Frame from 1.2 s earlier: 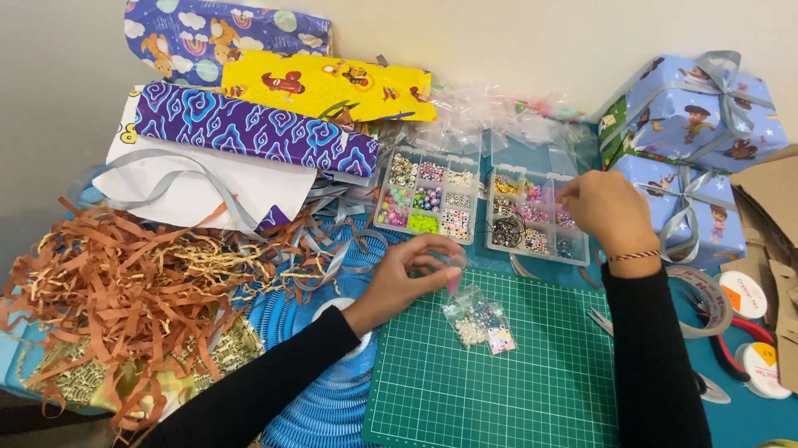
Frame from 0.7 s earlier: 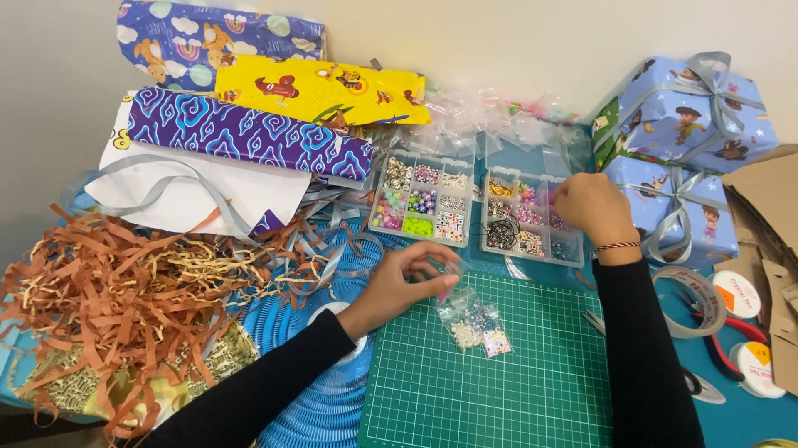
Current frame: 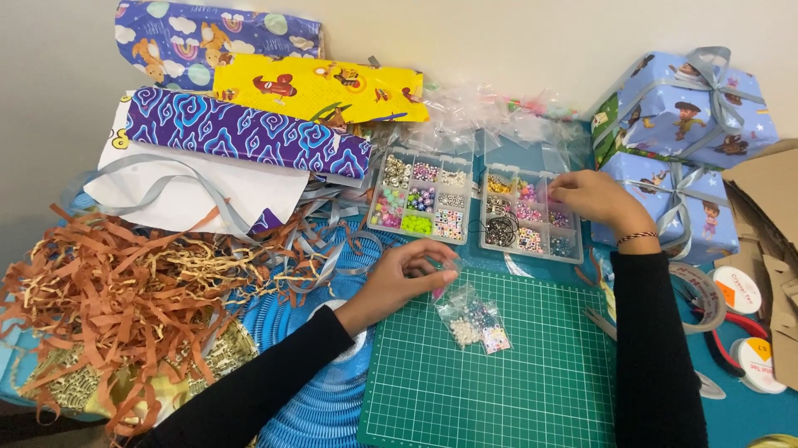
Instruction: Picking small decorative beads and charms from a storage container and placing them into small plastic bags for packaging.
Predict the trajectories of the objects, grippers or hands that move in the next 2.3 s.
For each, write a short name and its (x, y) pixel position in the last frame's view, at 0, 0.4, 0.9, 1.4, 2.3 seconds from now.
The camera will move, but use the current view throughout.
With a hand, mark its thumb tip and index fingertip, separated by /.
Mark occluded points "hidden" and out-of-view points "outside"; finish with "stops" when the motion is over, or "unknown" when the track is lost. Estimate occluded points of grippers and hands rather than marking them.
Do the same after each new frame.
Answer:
pinch of small pink beads: hidden hidden (554, 193) (506, 201) (454, 248)
right hand: (554, 189)/(545, 195) (554, 195)/(548, 193) (560, 189)/(556, 189) (507, 202)/(508, 214) (464, 249)/(459, 252)

